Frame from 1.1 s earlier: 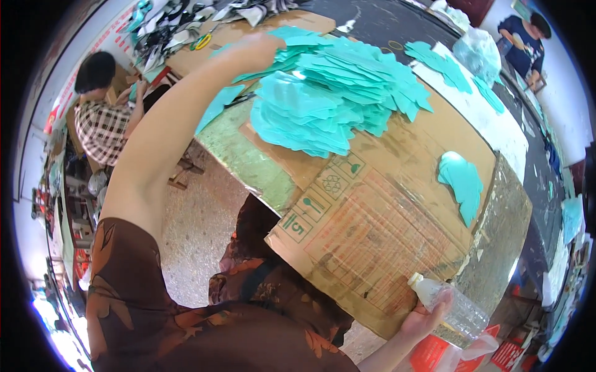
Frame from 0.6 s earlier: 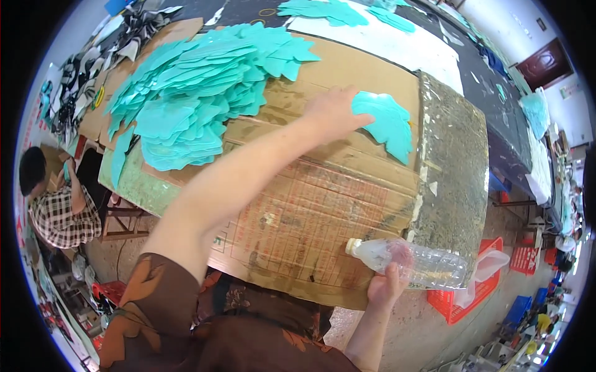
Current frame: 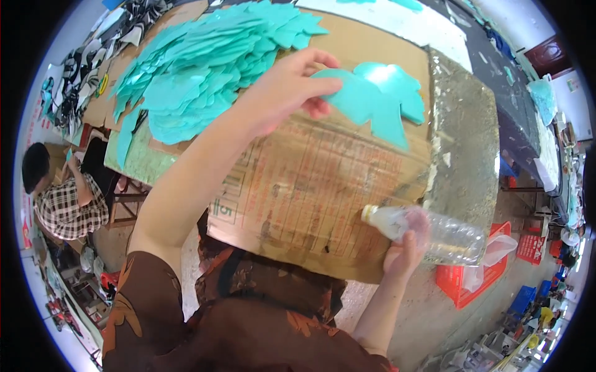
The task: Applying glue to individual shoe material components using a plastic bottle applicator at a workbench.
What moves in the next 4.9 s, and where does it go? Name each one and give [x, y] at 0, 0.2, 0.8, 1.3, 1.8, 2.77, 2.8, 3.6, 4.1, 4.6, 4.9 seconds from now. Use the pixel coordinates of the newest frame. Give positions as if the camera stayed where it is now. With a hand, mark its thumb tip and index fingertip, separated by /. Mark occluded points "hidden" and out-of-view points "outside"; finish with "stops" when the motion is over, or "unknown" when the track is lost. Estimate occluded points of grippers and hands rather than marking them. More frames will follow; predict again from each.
clear plastic glue bottle: [428, 233] [435, 232] [417, 260] [391, 244] [378, 244] [393, 264] [388, 265] [376, 222] [329, 235] [342, 214] [325, 216]
teal notched shoe piece: [365, 100] [314, 189] [315, 211] [312, 206] stops
left hand: [339, 82]/[339, 74] [292, 182]/[298, 175] [286, 224]/[289, 212] [271, 225]/[275, 216] [273, 228]/[280, 218] [267, 230]/[276, 218] [267, 230]/[276, 218] [253, 236]/[257, 221] [242, 229]/[244, 219] [232, 222]/[233, 214] [232, 222]/[232, 214]
right hand: [409, 234]/[420, 210] [418, 227]/[431, 203] [381, 249]/[421, 214] [337, 238]/[369, 204] [333, 228]/[364, 194] [347, 249]/[374, 218] [343, 251]/[371, 220] [321, 220]/[338, 195] [283, 227]/[296, 196] [293, 214]/[308, 186] [278, 222]/[288, 193]

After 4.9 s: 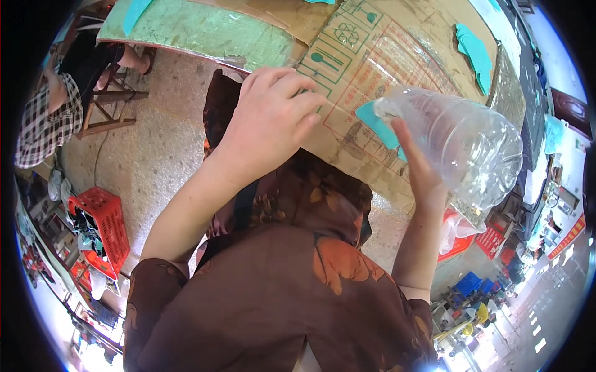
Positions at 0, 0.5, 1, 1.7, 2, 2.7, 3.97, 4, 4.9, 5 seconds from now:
clear plastic glue bottle: [455, 142] [452, 138] [456, 184] [437, 155] [475, 165] [474, 175] [464, 197] [465, 197] [481, 219] [479, 215]
teal notched shoe piece: [384, 126] [384, 126] [384, 126] [384, 126] [384, 126] [389, 130] [384, 133] [384, 134] [411, 131] [399, 133]
left hand: [311, 115]/[317, 105] [311, 120]/[319, 105] [318, 124]/[326, 107] [324, 127]/[333, 110] [315, 118]/[321, 101] [383, 106]/[382, 99] [388, 112]/[377, 109] [388, 114]/[378, 111] [420, 151]/[428, 154] [394, 149]/[405, 151]
right hand: [389, 130]/[411, 104] [403, 140]/[422, 113] [412, 157]/[438, 134] [396, 127]/[423, 104] [435, 148]/[455, 136] [432, 153]/[457, 139] [434, 167]/[459, 154] [435, 162]/[459, 149] [481, 210]/[487, 198] [471, 200]/[484, 189]

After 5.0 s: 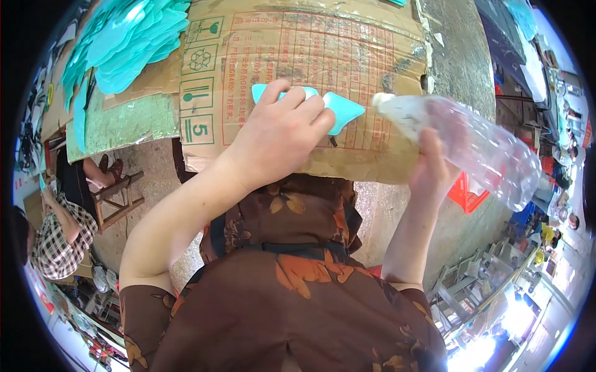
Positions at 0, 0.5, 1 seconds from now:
clear plastic glue bottle: [463, 144] [425, 133] [382, 121]
teal notched shoe piece: [310, 106] [304, 111] [296, 108]
left hand: [308, 126]/[320, 121] [271, 139]/[288, 122] [263, 137]/[279, 122]
right hand: [439, 131]/[456, 108] [354, 137]/[374, 98] [347, 120]/[362, 85]

